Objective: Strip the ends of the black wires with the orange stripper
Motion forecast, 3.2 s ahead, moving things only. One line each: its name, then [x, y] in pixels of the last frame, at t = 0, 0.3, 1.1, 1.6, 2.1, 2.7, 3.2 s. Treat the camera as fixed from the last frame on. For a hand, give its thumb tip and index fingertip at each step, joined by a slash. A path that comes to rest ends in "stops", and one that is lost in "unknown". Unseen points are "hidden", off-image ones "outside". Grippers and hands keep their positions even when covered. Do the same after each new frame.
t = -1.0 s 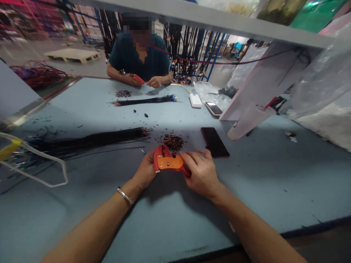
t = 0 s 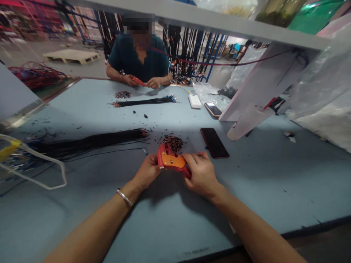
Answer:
orange and red wire stripper: [174, 161] [175, 162] [173, 159] [173, 158] [174, 158] [181, 159] [175, 179]
left hand: [175, 165]/[171, 164] [176, 165]/[173, 162] [172, 162]/[168, 163] [170, 159]/[166, 163] [171, 159]/[165, 163] [151, 145]/[151, 147] [151, 146]/[151, 147]
right hand: [186, 171]/[181, 158] [185, 170]/[181, 158] [182, 165]/[180, 160] [182, 166]/[180, 161] [181, 165]/[181, 162] [186, 166]/[182, 155] [185, 189]/[180, 172]

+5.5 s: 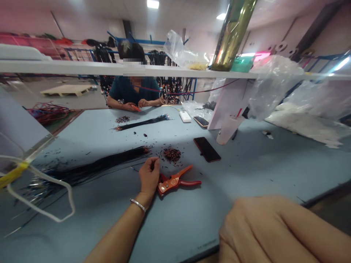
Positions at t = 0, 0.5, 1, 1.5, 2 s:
green translucent water bottle: [234, 26] [234, 26] [234, 26] [239, 18] outside

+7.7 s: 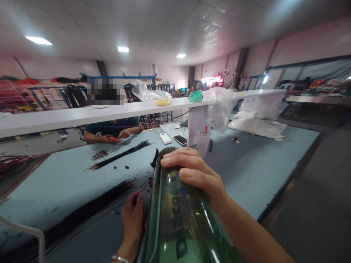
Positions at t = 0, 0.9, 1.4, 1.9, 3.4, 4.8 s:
orange and red wire stripper: hidden [161, 216] [161, 216] [161, 216] [179, 182] [172, 198]
green translucent water bottle: [181, 212] [195, 57] [182, 80] [173, 96] stops
thin black wire: hidden [90, 220] [88, 225] [90, 226] [81, 234] [94, 223]
right hand: [176, 202]/[184, 177] [185, 80]/[191, 64] unknown

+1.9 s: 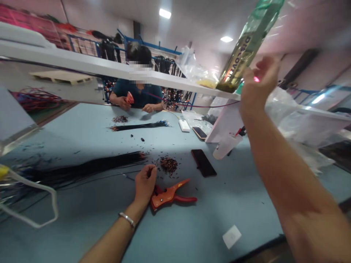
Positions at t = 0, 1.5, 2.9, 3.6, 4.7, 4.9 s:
orange and red wire stripper: [169, 196] [199, 173] [185, 185] stops
thin black wire: [103, 177] [96, 181] [108, 177] stops
left hand: [156, 169]/[157, 172] [156, 171]/[157, 172] [163, 172]/[165, 173] [165, 175]/[168, 176] stops
right hand: [244, 70]/[249, 60] [202, 183]/[189, 177] [187, 192]/[177, 189] [186, 193]/[177, 194] [185, 196]/[183, 199] [184, 195]/[183, 197]

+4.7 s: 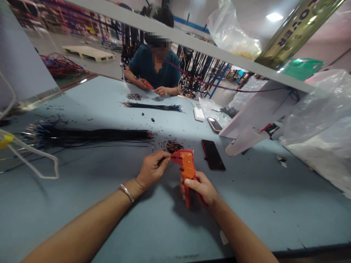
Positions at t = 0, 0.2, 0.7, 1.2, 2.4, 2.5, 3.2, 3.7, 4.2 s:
orange and red wire stripper: [188, 172] [188, 171] [187, 171] [187, 170] [191, 166] [190, 166] [174, 168] [176, 167] [176, 165]
left hand: [169, 157]/[171, 161] [169, 157]/[171, 160] [168, 158]/[171, 160] [169, 157]/[170, 162] [165, 154]/[166, 158] [166, 154]/[166, 158] [175, 166]/[173, 162] [176, 169]/[177, 167] [176, 166]/[175, 165]
right hand: [185, 180]/[183, 183] [185, 179]/[183, 182] [183, 179]/[182, 182] [183, 180]/[183, 185] [188, 174]/[183, 172] [189, 174]/[183, 173] [176, 172]/[178, 162] [179, 172]/[178, 161] [180, 172]/[179, 167]

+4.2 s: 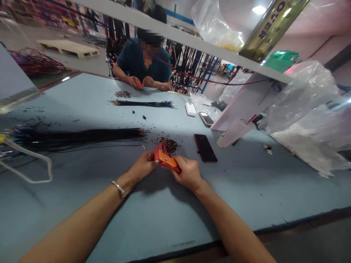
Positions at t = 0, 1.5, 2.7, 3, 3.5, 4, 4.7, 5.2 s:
orange and red wire stripper: [169, 161] [196, 150] [177, 163] stops
left hand: [168, 162]/[168, 161] [156, 148]/[159, 148] [161, 151]/[163, 152] stops
right hand: [174, 167]/[172, 163] [193, 160]/[182, 151] [181, 175]/[169, 169] [182, 175]/[171, 170] [181, 176]/[171, 170] [180, 177]/[171, 170] [179, 178]/[170, 172] [177, 177]/[171, 173]

